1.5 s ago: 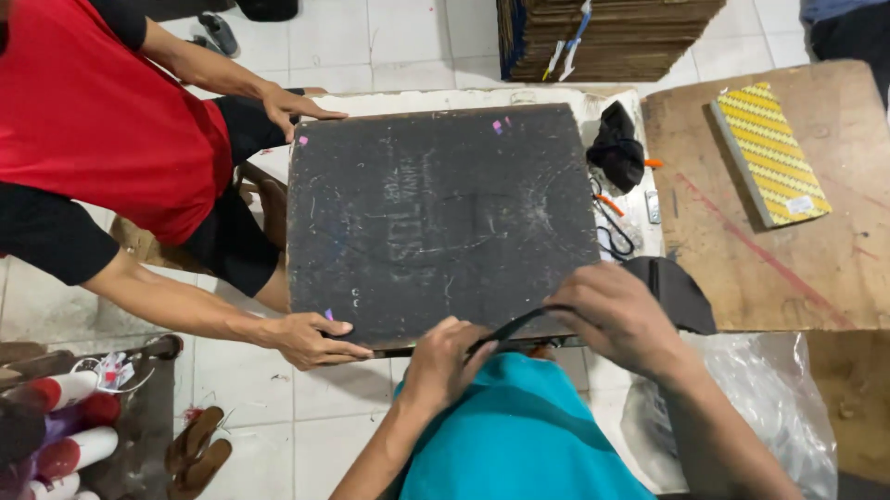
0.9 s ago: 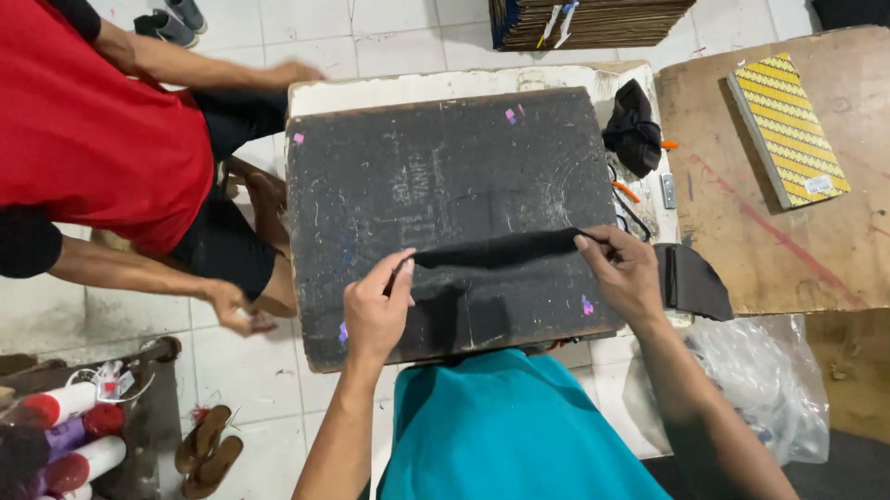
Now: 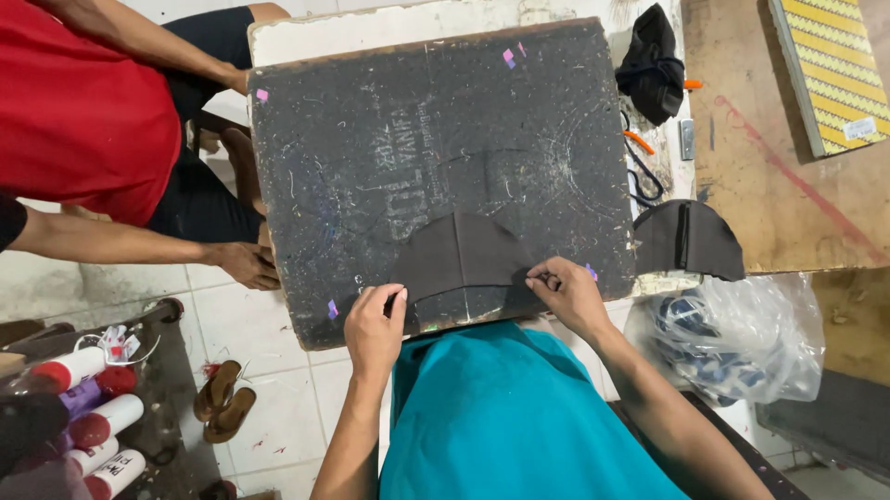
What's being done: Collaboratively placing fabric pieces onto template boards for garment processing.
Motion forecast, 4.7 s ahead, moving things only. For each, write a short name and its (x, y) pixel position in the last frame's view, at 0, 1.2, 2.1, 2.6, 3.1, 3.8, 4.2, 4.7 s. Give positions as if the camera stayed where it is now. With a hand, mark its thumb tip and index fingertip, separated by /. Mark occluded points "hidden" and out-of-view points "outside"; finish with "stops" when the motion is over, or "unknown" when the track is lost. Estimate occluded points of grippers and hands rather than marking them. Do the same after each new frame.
dark semicircular fabric piece: (686, 237) (686, 237) (686, 237) (686, 237) (686, 237) (691, 234) (689, 234) (712, 230)
left hand: (401, 293)/(402, 287) (491, 318)/(467, 258) (437, 343)/(400, 289) (551, 266)/(528, 210) (559, 277)/(531, 210) stops
right hand: (532, 286)/(531, 278) (502, 343)/(495, 285) (512, 330)/(533, 274) (603, 310)/(604, 271) (708, 281)/(716, 261) (724, 270)/(727, 263) (718, 273)/(725, 269) (753, 248)/(756, 240)

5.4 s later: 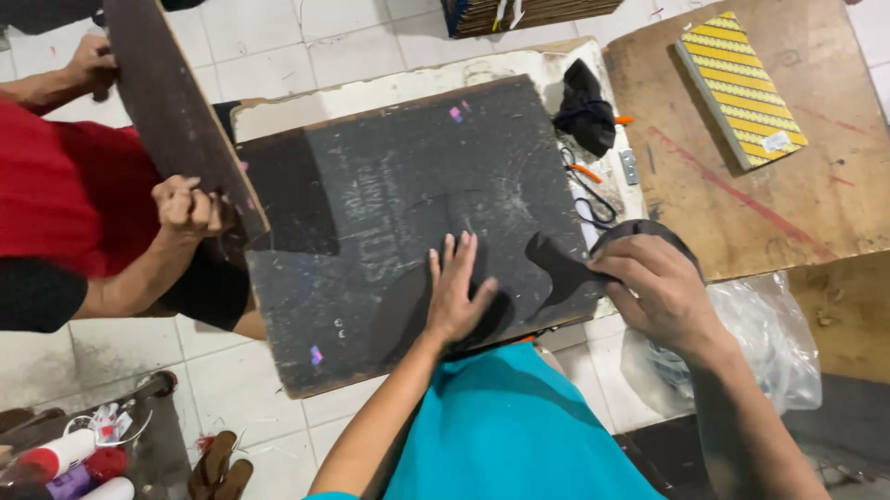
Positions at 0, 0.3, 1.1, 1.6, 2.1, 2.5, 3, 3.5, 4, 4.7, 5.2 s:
dark semicircular fabric piece: (567, 269) (469, 306) (426, 200) (425, 184) (390, 109) (387, 135) (391, 149) stops
left hand: (496, 284)/(476, 238) (487, 333)/(470, 266) (423, 255)/(411, 206) (382, 229)/(383, 225) (309, 127)/(313, 114) (332, 178)/(331, 168) (337, 195)/(338, 187) (342, 197)/(341, 192) (381, 178)/(368, 142) (366, 126)/(322, 97) (385, 235)/(351, 199)
right hand: (601, 275)/(590, 267) (500, 298)/(505, 292) (458, 218)/(456, 216) (473, 150)/(471, 154) (453, 90)/(452, 91) (455, 153)/(457, 151) (462, 170)/(462, 166) (460, 174)/(459, 167) (391, 186)/(370, 156) (417, 169)/(428, 118) (454, 227)/(461, 176)

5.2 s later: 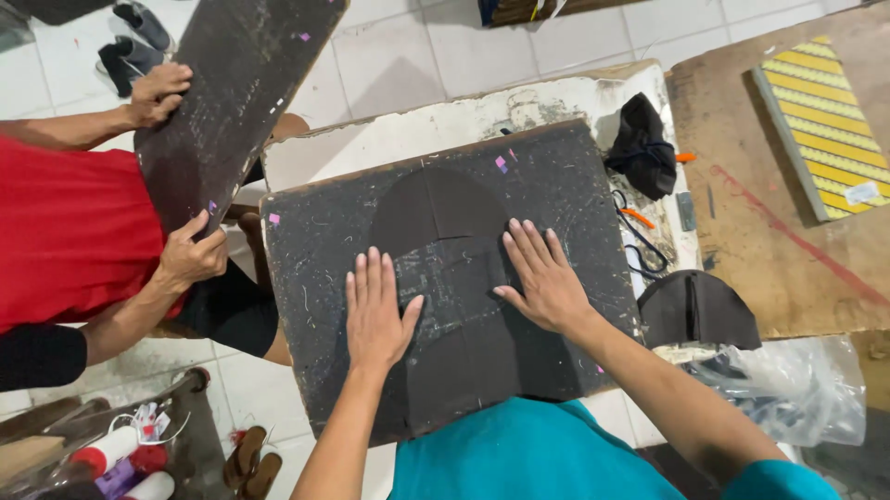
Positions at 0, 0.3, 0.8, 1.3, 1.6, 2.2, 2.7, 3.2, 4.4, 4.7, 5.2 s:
dark semicircular fabric piece: (694, 307) (694, 307) (694, 307) (694, 307) (694, 307) (683, 312) (679, 311) (682, 311) (548, 489) (513, 481) (501, 404)
left hand: (422, 298)/(387, 258) (409, 326)/(365, 295) (346, 408)/(303, 392) (501, 448)/(499, 453) (513, 487)/(523, 498) (525, 484)/(513, 466) (543, 477)/(528, 451) (546, 485)/(536, 467) (520, 481)/(534, 461) (495, 475)/(498, 455) (473, 403)/(474, 389)
right hand: (495, 292)/(505, 237) (515, 305)/(529, 257) (656, 362)/(657, 326) (737, 358)/(739, 350) (708, 348)/(714, 329) (715, 341)/(721, 331) (714, 329)/(718, 330) (734, 323)/(720, 315) (559, 497)/(555, 474) (524, 478)/(526, 464) (548, 388)/(529, 380)

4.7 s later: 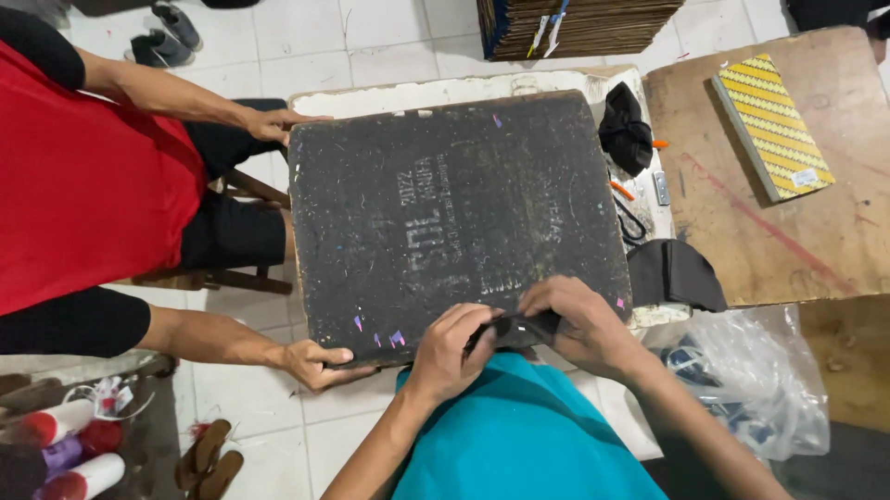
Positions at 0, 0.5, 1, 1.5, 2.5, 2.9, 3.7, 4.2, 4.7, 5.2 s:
dark semicircular fabric piece: (515, 326) (503, 271) (501, 237) (499, 239) (471, 208) (467, 252) (470, 284) stops
left hand: (497, 330)/(500, 319) (475, 293)/(476, 283) (454, 205)/(427, 170) (447, 207)/(443, 185) (401, 249)/(407, 227) (411, 286)/(416, 282) (418, 324)/(418, 321) (419, 328)/(418, 325) (407, 329)/(406, 328) (475, 340)/(463, 268)
right hand: (524, 333)/(526, 318) (547, 258)/(531, 250) (520, 247)/(509, 241) (517, 244)/(505, 245) (555, 220)/(547, 219) (526, 269)/(525, 268) (537, 310)/(536, 302) (541, 310)/(538, 303) (554, 317)/(555, 314) (456, 334)/(457, 279)

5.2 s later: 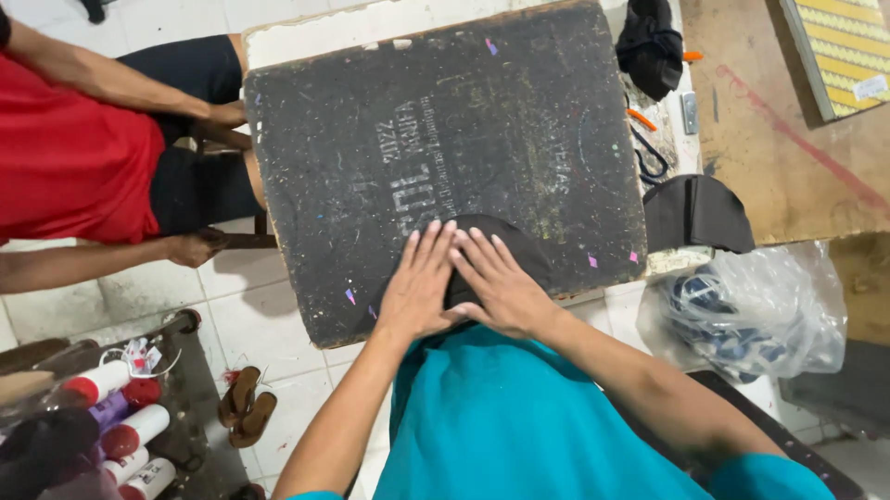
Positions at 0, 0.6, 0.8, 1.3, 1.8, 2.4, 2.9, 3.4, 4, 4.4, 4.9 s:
dark semicircular fabric piece: (693, 211) (693, 211) (693, 211) (693, 211) (693, 211) (690, 214) (729, 209) (678, 231) (492, 277) (490, 193) (421, 26)
left hand: (474, 315)/(458, 238) (451, 351)/(426, 295) (483, 309)/(454, 258) (511, 266)/(483, 209) (514, 277)/(481, 208) (517, 274)/(485, 208) (516, 272)/(484, 206) (514, 274)/(478, 208) (484, 284)/(483, 276) (429, 224)/(434, 222) (334, 56)/(339, 48)
right hand: (453, 312)/(451, 253) (507, 313)/(528, 257) (507, 315)/(533, 262) (655, 282)/(653, 255) (737, 258)/(738, 248) (737, 248)/(744, 245) (771, 224)/(779, 210) (742, 229)/(712, 223) (522, 267)/(511, 262) (571, 161)/(550, 153) (503, 30)/(501, 28)

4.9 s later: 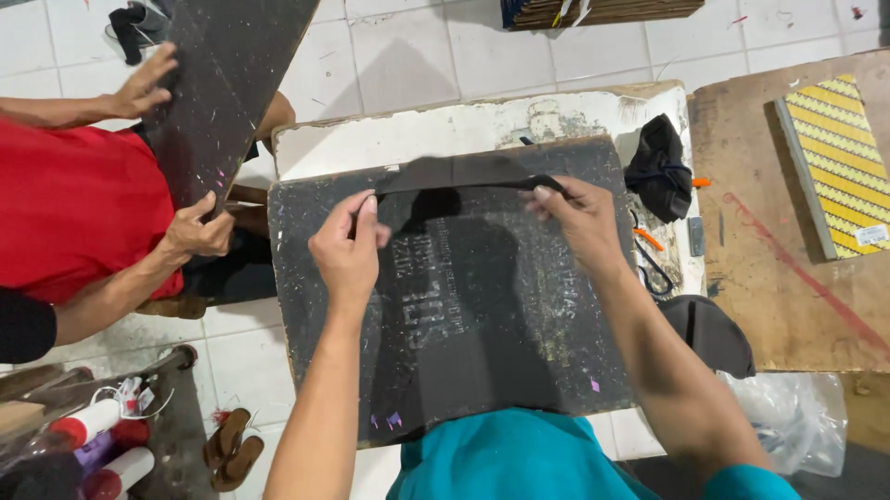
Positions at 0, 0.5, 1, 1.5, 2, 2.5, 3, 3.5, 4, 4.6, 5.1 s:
dark semicircular fabric piece: (456, 175) (447, 199) (445, 205) stops
left hand: (372, 204)/(377, 196) (384, 247)/(385, 237) (385, 256)/(385, 250) (388, 259)/(389, 254) (484, 234)/(461, 189) (461, 267)/(443, 206) (438, 308)/(399, 261) (382, 389)/(341, 361) (425, 445)/(424, 442) (500, 495)/(483, 489) (528, 488)/(509, 476)
right hand: (534, 190)/(532, 185) (524, 228)/(520, 218) (524, 236)/(522, 229) (524, 237)/(523, 230) (520, 233)/(523, 227) (446, 228)/(458, 175) (504, 297)/(523, 244) (590, 380)/(594, 343) (746, 373)/(744, 350) (717, 358)/(714, 352) (732, 390)/(748, 374)

